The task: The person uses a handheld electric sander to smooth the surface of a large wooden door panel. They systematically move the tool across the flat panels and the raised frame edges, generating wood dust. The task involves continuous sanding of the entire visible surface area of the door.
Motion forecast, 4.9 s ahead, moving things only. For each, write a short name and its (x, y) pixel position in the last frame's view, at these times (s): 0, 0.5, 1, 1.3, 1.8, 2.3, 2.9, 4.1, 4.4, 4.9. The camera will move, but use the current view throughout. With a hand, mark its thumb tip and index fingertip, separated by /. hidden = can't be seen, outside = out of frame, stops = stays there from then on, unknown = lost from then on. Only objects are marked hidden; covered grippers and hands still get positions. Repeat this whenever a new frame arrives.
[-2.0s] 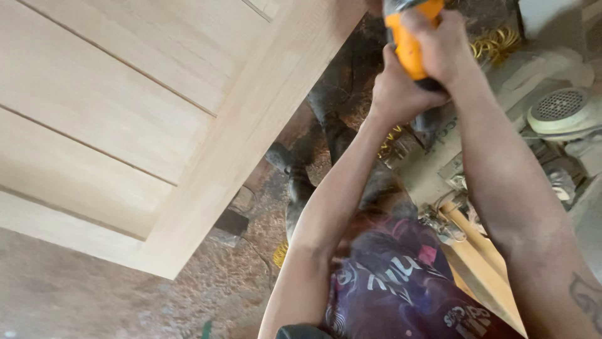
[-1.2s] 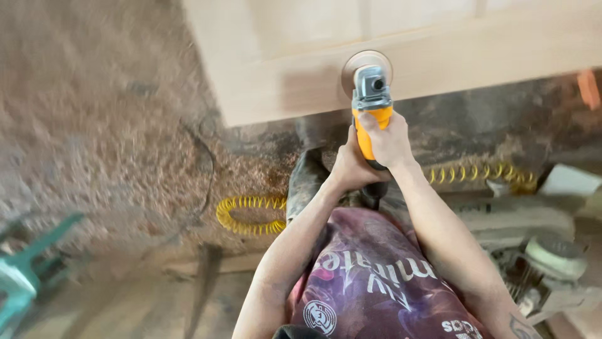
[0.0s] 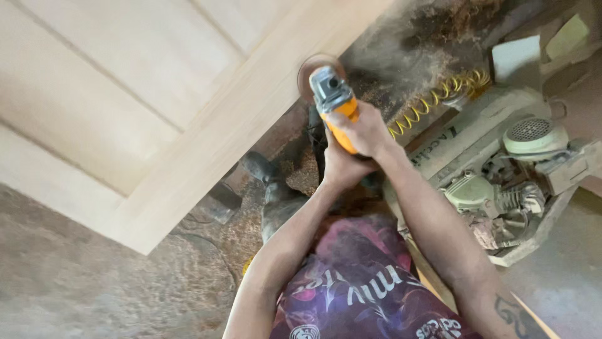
orange and grey electric disc sander: (339, 108) (408, 28) (328, 83) outside outside outside (351, 28) outside outside (282, 113)
left hand: (383, 155)/(340, 116) (431, 92)/(392, 53) (382, 122)/(358, 98) (486, 44)/(437, 10) outside (442, 50)/(391, 19) (418, 61)/(374, 39) outside (459, 1)/outside (356, 106)/(318, 97)
right hand: (329, 114)/(330, 109) (402, 24)/(394, 31) (321, 96)/(330, 96) outside outside (379, 4)/outside (344, 40)/(350, 31) outside outside (285, 131)/(301, 102)

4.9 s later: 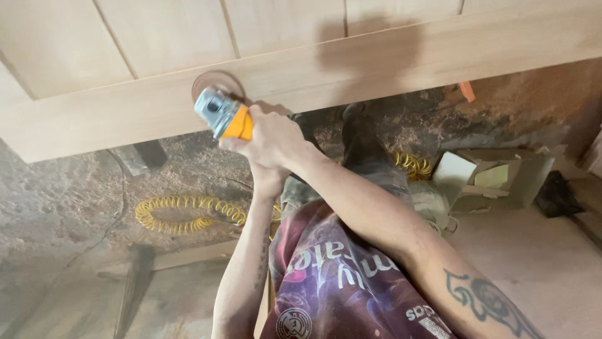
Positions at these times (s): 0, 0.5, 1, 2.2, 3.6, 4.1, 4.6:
orange and grey electric disc sander: (235, 123) (426, 122) (440, 105) (93, 173) (415, 110) (559, 92) outside
left hand: (301, 156)/(277, 127) (454, 175)/(422, 128) (435, 170)/(414, 117) (153, 206)/(137, 176) (433, 162)/(434, 128) (552, 157)/(551, 109) outside
right hand: (225, 145)/(258, 123) (421, 129)/(421, 116) (442, 103)/(433, 93) (72, 193)/(116, 167) (407, 124)/(416, 121) (560, 93)/(549, 91) outside

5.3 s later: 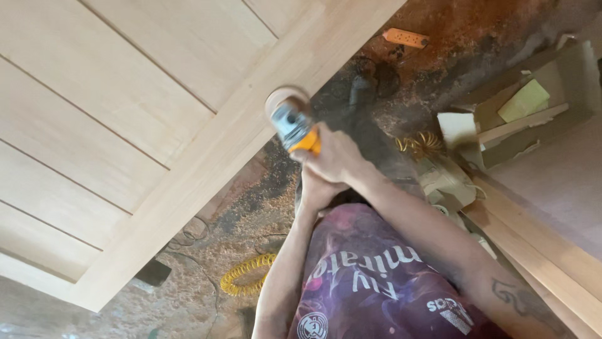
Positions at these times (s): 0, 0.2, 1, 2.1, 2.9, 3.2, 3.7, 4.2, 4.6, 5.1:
orange and grey electric disc sander: (302, 139) (293, 148) outside (254, 157) outside outside (396, 10) (275, 125) (358, 34) outside
left hand: (352, 180)/(338, 151) (350, 179)/(334, 156) (533, 53)/(487, 2) (314, 172)/(275, 153) (499, 51)/(446, 11) (571, 4)/outside (443, 70)/(392, 31) (342, 136)/(317, 117) (421, 72)/(367, 41) outside
right hand: (290, 155)/(313, 134) (285, 166)/(310, 145) outside (253, 175)/(270, 142) outside outside (386, 17)/(383, 15) (272, 145)/(296, 114) (346, 45)/(347, 27) outside

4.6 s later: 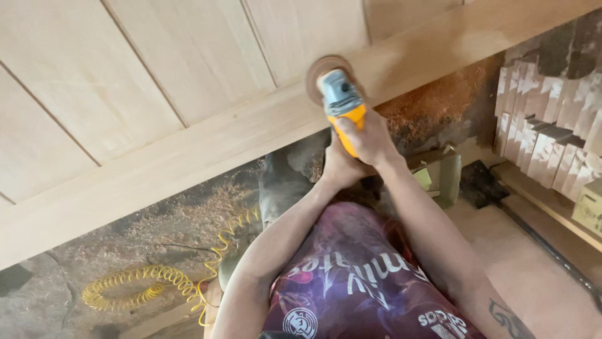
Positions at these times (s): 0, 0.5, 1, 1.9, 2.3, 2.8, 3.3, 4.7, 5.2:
orange and grey electric disc sander: (347, 114) (464, 63) (476, 57) (387, 110) (499, 65) outside (464, 56) outside (531, 33)
left hand: (382, 161)/(350, 119) (488, 121)/(449, 72) (487, 116)/(443, 73) (426, 155)/(388, 122) (531, 121)/(479, 84) outside/(576, 37) (499, 107)/(449, 75) outside (569, 83)/(517, 50)
right hand: (338, 121)/(341, 105) (462, 67)/(454, 65) (478, 58)/(465, 50) (381, 119)/(384, 104) (499, 67)/(486, 62) outside/(596, 10) (464, 61)/(449, 52) outside (536, 36)/(518, 32)

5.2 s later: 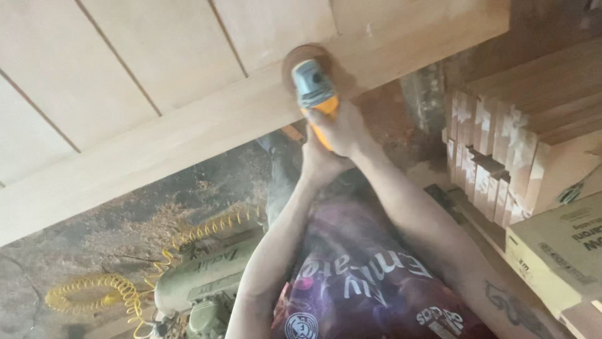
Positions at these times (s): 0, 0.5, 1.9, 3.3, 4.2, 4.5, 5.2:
orange and grey electric disc sander: (320, 105) (302, 139) (364, 120) (497, 74) (409, 106) (496, 68) (285, 100)
left hand: (360, 155)/(322, 116) (347, 178)/(329, 153) (385, 176)/(355, 127) (492, 136)/(474, 81) (421, 161)/(408, 124) (493, 134)/(473, 80) (329, 143)/(299, 110)
right hand: (308, 112)/(316, 101) (293, 154)/(314, 134) (356, 121)/(359, 109) (499, 66)/(499, 59) (407, 107)/(426, 82) (497, 61)/(486, 60) (273, 112)/(282, 88)

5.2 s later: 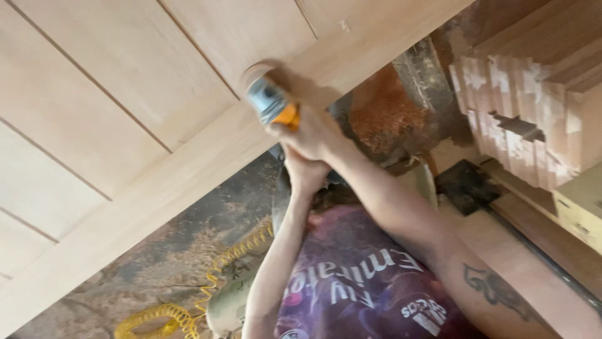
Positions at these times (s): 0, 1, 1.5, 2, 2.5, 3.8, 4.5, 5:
orange and grey electric disc sander: (281, 113) outside outside outside outside (288, 113) (438, 51) (441, 41)
left hand: (334, 145)/(298, 119) (501, 69)/(463, 30) (517, 65)/(475, 21) (504, 51)/(462, 21) (520, 39)/(476, 6) (338, 149)/(312, 123) (472, 107)/(426, 67) (451, 112)/(415, 67)
right hand: (271, 127)/(276, 102) outside outside outside/(448, 18) outside/(453, 9) (277, 125)/(289, 111) (433, 47)/(433, 42) (441, 37)/(439, 28)

